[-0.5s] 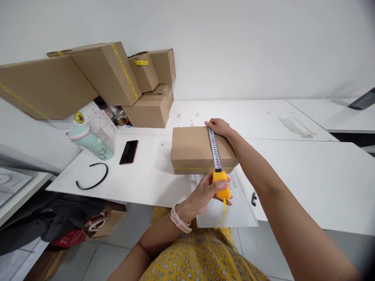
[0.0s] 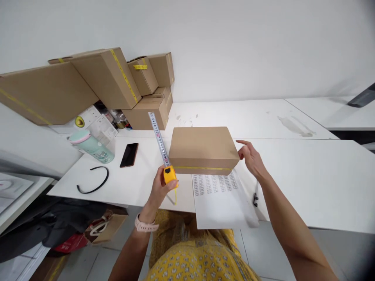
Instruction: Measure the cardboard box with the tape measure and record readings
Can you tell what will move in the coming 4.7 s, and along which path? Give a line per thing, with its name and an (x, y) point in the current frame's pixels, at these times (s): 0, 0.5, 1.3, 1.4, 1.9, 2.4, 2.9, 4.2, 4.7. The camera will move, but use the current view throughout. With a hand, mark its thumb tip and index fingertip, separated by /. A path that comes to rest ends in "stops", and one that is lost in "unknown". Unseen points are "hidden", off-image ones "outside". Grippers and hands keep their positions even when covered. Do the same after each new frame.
cardboard box with yellow tape: (203, 150) (210, 147) (210, 145) (210, 145) (209, 146) (209, 147) (205, 157) (206, 137) (206, 137)
yellow tape measure: (170, 176) (170, 156) (223, 204) (223, 202) (224, 204) (218, 206) (207, 212) (202, 169) (197, 132)
black and white pen: (256, 194) (256, 194) (256, 194) (256, 194) (256, 194) (256, 194) (256, 194) (258, 186) (263, 188)
left hand: (178, 181)/(170, 168) (180, 162)/(173, 146) (237, 224)/(228, 195) (236, 221)/(226, 193) (234, 221)/(225, 193) (227, 223)/(217, 191) (214, 226)/(206, 196) (210, 185)/(197, 153) (205, 145)/(204, 132)
right hand: (245, 140)/(238, 141) (233, 126)/(231, 129) (230, 125)/(216, 124) (231, 124)/(217, 124) (231, 125)/(217, 125) (220, 128)/(220, 121) (215, 158)/(225, 146) (251, 177)/(254, 186) (265, 184)/(258, 179)

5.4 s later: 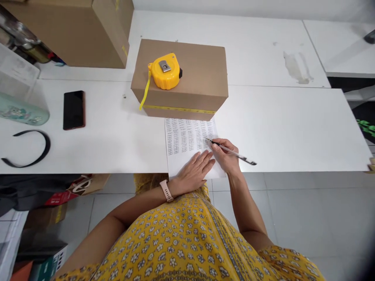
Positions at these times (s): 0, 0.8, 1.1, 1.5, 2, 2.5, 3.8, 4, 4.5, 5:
black and white pen: (233, 152) (239, 148) (237, 148) (238, 147) (238, 146) stops
left hand: (208, 181)/(215, 161) (214, 176)/(212, 159) stops
right hand: (213, 144)/(214, 142) (215, 144)/(219, 148) (214, 145)/(218, 149) (215, 145)/(219, 149) (215, 144)/(220, 149) (215, 144)/(220, 149) stops

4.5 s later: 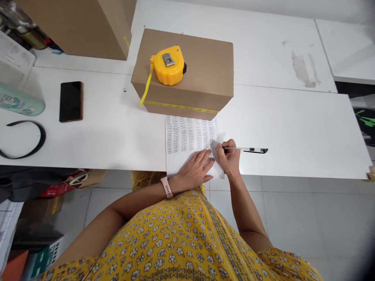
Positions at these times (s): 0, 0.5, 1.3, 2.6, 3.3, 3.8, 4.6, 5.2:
yellow tape measure: (169, 66) (169, 66) (169, 66) (175, 69) (145, 97) (107, 50) (125, 73) (189, 122)
black and white pen: (242, 149) (243, 149) (243, 149) (244, 173) stops
left hand: (213, 177)/(212, 160) (212, 177)/(212, 160) (213, 177)/(212, 159) (192, 83)/(182, 58) (139, 93)/(147, 74) (106, 27)/(115, 43) (114, 59)/(134, 59) (197, 109)/(198, 119)
right hand: (217, 145)/(222, 150) (219, 144)/(223, 149) (219, 144)/(223, 149) (250, 139)/(245, 131) (255, 90)/(238, 107) (224, 62)/(228, 75) (239, 35)/(243, 48) (197, 33)/(193, 43)

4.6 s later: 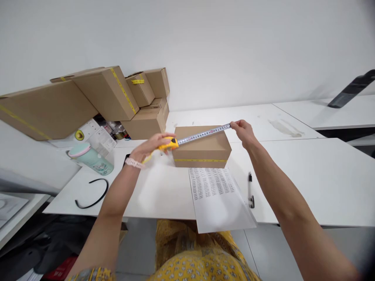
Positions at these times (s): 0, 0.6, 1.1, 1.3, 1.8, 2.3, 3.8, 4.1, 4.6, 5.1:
cardboard box with yellow tape: (201, 147) (201, 147) (201, 147) (201, 147) (207, 147) (207, 145) (205, 154) (209, 158) (212, 152) (212, 152)
yellow tape measure: (170, 144) (210, 170) (207, 169) (181, 168) (169, 154) (209, 194) (209, 216) (208, 216) (213, 227) (209, 197)
left hand: (175, 142)/(179, 139) (215, 157)/(216, 164) (215, 162)/(213, 164) (191, 167)/(184, 161) (174, 152)/(171, 146) (220, 199)/(213, 184) (219, 234)/(215, 207) (216, 234)/(213, 208) (220, 251)/(220, 212) (219, 212)/(209, 169)
right hand: (227, 123)/(232, 127) (205, 123)/(204, 127) (210, 116)/(207, 121) (239, 118)/(230, 123) (228, 133)/(231, 132) (225, 129)/(219, 128) (214, 147)/(218, 133) (221, 169)/(224, 157) (284, 177)/(274, 184) (249, 190)/(250, 198)

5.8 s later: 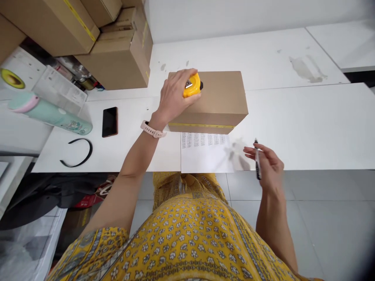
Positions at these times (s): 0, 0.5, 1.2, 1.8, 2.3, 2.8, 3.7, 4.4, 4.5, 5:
black and white pen: (257, 159) (229, 164) (221, 152) (210, 155) (208, 155) stops
paper sheet with columns of numbers: (208, 151) (210, 153) (216, 151) stops
left hand: (195, 97)/(197, 77) (196, 100)/(201, 77) (199, 178)/(197, 163) (191, 168)/(194, 162) stops
right hand: (255, 152)/(253, 146) (225, 162)/(226, 158) (202, 150)/(202, 153) (194, 153)/(199, 157) stops

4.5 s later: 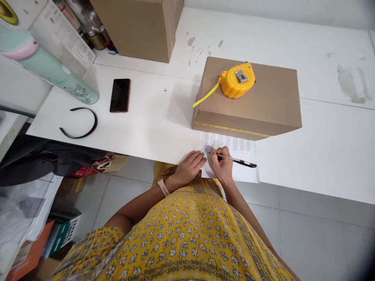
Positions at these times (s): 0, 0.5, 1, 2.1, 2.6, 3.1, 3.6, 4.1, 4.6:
yellow tape measure: (238, 80) (238, 80) (238, 80) (238, 80) (238, 80) (238, 80) (238, 79) (265, 99) (190, 64)
black and white pen: (234, 159) (234, 159) (234, 159) (234, 160) (235, 160) (268, 167) (286, 169) stops
left hand: (200, 165)/(206, 159) (200, 165)/(206, 159) (200, 165)/(206, 159) (199, 165)/(206, 159) (198, 165)/(206, 160) (200, 167)/(207, 160) (238, 97)/(243, 62) (287, 92)/(272, 88) (198, 44)/(197, 60)
right hand: (212, 151)/(216, 157) (212, 150)/(216, 156) (213, 151)/(216, 157) (213, 151)/(217, 157) (213, 151)/(217, 157) (254, 149)/(255, 149) (277, 153)/(275, 143) (330, 93)/(277, 105) (315, 75)/(317, 90)

